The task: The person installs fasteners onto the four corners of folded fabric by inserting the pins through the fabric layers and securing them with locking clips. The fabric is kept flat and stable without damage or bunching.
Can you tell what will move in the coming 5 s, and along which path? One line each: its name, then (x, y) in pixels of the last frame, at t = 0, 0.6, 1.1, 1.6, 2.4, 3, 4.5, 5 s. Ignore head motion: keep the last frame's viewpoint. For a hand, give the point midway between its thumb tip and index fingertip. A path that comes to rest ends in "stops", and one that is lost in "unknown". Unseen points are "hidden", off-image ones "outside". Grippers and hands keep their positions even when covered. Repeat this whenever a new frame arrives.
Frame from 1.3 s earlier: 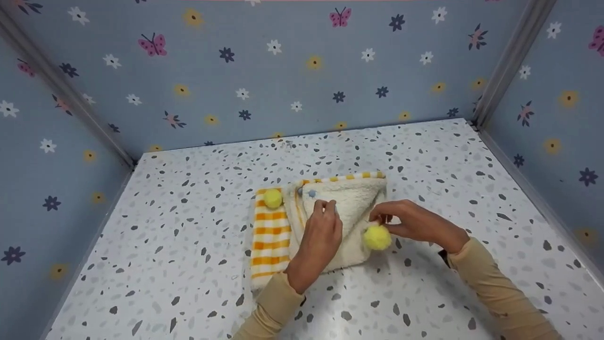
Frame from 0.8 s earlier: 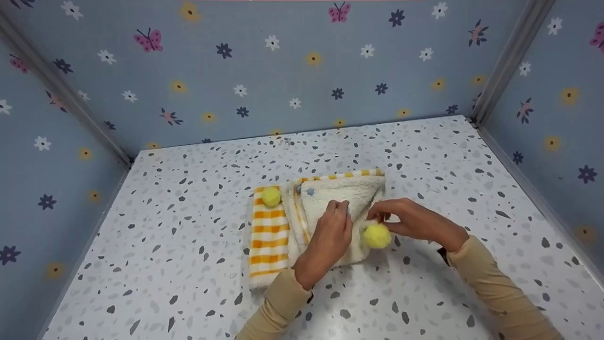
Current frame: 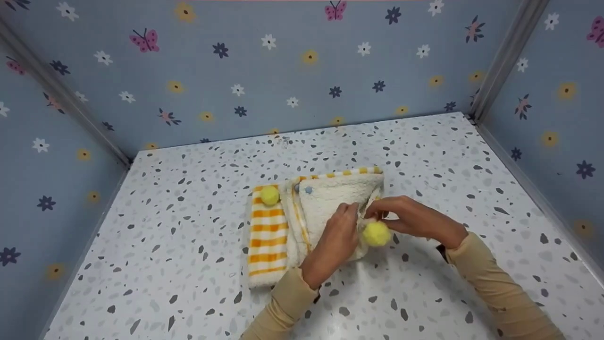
yellow pom-pom fastener: (377, 234) (379, 232) (391, 216) (401, 234) (412, 248) (418, 256) stops
left hand: (351, 208) (360, 210) (378, 213) (393, 227) (407, 250) (373, 227) (295, 182) (303, 184)
right hand: (365, 219) (365, 218) (374, 220) (387, 235) (396, 246) (383, 223) (312, 181) (316, 184)

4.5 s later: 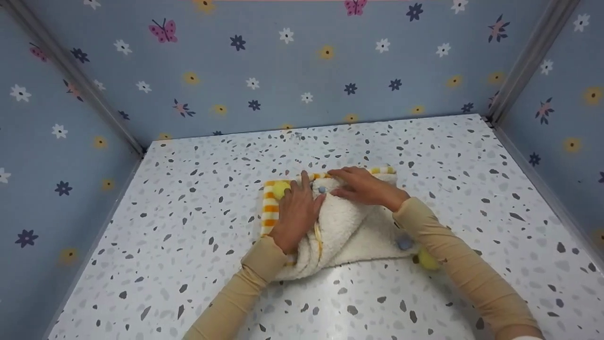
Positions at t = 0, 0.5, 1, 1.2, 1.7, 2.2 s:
yellow pom-pom fastener: (280, 190) (286, 188) (309, 196) (320, 198) (352, 223) (371, 233)
left hand: (307, 178) (316, 180) (336, 187) (351, 195) (388, 232) (399, 254)
right hand: (324, 178) (328, 181) (348, 186) (360, 192) (388, 218) (394, 234)

